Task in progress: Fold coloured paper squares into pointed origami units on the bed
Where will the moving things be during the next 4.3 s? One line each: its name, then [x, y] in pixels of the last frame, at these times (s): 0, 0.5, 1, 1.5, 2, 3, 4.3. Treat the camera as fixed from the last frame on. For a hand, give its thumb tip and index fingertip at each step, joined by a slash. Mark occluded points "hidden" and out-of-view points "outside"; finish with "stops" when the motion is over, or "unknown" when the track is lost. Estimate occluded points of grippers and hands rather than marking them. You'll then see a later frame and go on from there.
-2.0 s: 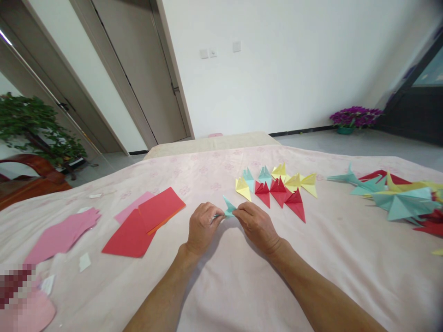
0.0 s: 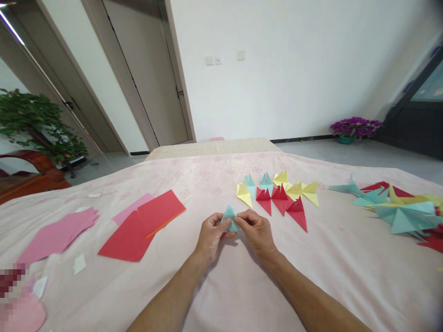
left hand: [233, 219]/[231, 220] [230, 218]/[231, 218] [233, 223]/[229, 215] [233, 219]/[226, 215] [231, 220]/[224, 215] [228, 219]/[222, 216] [227, 217]/[219, 218]
right hand: [235, 218]/[235, 222] [239, 214]/[236, 215] [237, 215]/[234, 213] [239, 214]/[238, 213] [242, 210]/[240, 204] [242, 210]/[240, 208] [238, 214]/[237, 215]

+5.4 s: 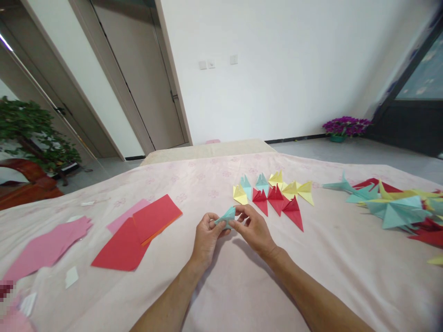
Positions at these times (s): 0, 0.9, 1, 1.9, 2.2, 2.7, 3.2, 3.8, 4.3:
light blue folded paper: [228, 217] [225, 217] [225, 218] [228, 216] [227, 230] [224, 231] [228, 216] [221, 215] [231, 213]
left hand: [227, 220]/[218, 221] [226, 218]/[227, 224] [224, 218]/[226, 225] [226, 222]/[224, 224] [222, 226]/[225, 226] [218, 229]/[226, 225] [227, 222]/[226, 221] [225, 219]/[223, 219] [223, 220]/[227, 220]
right hand: [230, 221]/[232, 211] [229, 220]/[230, 220] [227, 224]/[230, 228] [232, 221]/[232, 222] [235, 225]/[228, 226] [234, 228]/[225, 228] [233, 219]/[231, 211] [228, 225]/[228, 225] [234, 215]/[234, 220]

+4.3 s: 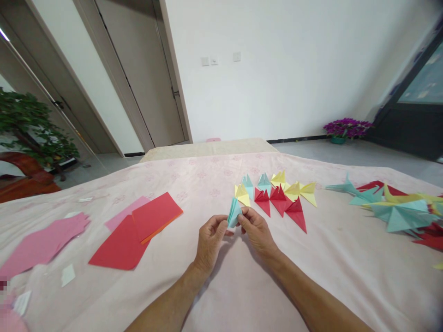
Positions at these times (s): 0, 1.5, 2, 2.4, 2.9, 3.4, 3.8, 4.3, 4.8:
light blue folded paper: [234, 213] [229, 217] [224, 213] [226, 215] [225, 216] [226, 217] [226, 216] [227, 219] [227, 220]
left hand: [226, 220]/[230, 220] [229, 221]/[223, 225] [227, 220]/[221, 225] [227, 219]/[221, 225] [229, 221]/[224, 226] [230, 222]/[223, 224] [230, 224]/[225, 224] [230, 226]/[229, 221] [231, 228]/[228, 224]
right hand: [237, 215]/[237, 220] [229, 226]/[229, 223] [231, 224]/[236, 219] [232, 224]/[232, 228] [232, 224]/[231, 223] stops

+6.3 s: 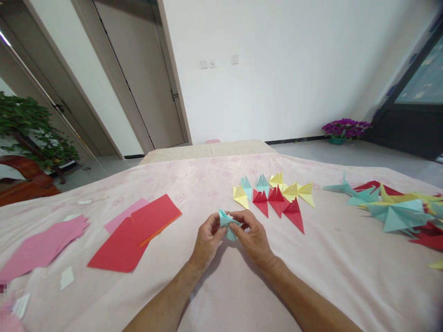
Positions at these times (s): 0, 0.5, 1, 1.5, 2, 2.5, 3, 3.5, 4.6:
light blue folded paper: [227, 222] [227, 222] [226, 220] [229, 226] [231, 231] [231, 235] [230, 230] [230, 224] [232, 222]
left hand: [229, 227]/[228, 215] [227, 223]/[229, 220] [227, 221]/[225, 223] [230, 225]/[230, 225] [232, 229]/[230, 229] [235, 233]/[231, 234] [233, 229]/[231, 230] [230, 224]/[230, 226] [229, 230]/[232, 222]
right hand: [232, 223]/[229, 215] [229, 225]/[231, 228] [230, 224]/[231, 226] [234, 218]/[233, 217] [234, 220]/[234, 221] stops

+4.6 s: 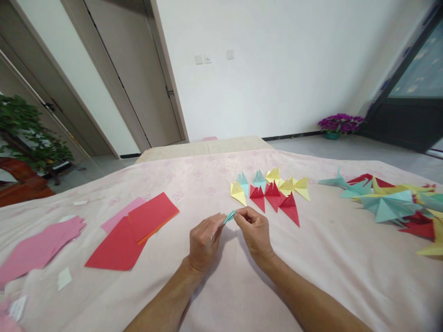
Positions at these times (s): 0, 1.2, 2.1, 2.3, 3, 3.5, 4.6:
light blue folded paper: [228, 218] [226, 219] [224, 219] [228, 222] [230, 223] [224, 218] [222, 238]
left hand: [226, 225]/[229, 218] [225, 221]/[227, 218] [224, 217]/[226, 218] [228, 220]/[228, 221] [229, 219]/[226, 226] [220, 213]/[217, 210] [216, 241]/[223, 232]
right hand: [235, 214]/[233, 218] [228, 219]/[229, 214] [225, 220]/[224, 216] [227, 215]/[230, 222] [231, 213]/[234, 214] [234, 212]/[235, 215] [234, 233]/[222, 233]

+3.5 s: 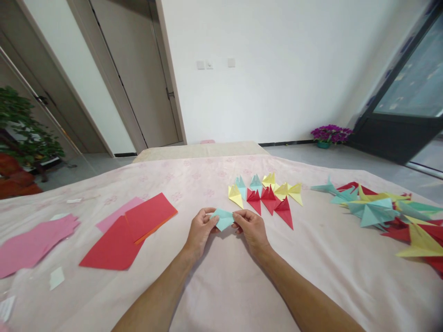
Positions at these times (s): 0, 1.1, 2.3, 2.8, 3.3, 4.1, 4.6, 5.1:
light blue folded paper: [223, 219] [221, 238] stops
left hand: [219, 215]/[216, 211] [215, 242]/[221, 233] [214, 228]/[209, 232] [214, 224]/[209, 227] [213, 227]/[208, 227] [216, 238]/[216, 225] [218, 237]/[223, 220] [219, 238]/[219, 216]
right hand: [233, 213]/[233, 216] [232, 234]/[221, 234] [226, 226]/[227, 229] [225, 225]/[229, 228] [226, 225]/[230, 227] [225, 228]/[225, 229] [225, 228]/[223, 228] [226, 233]/[222, 225]

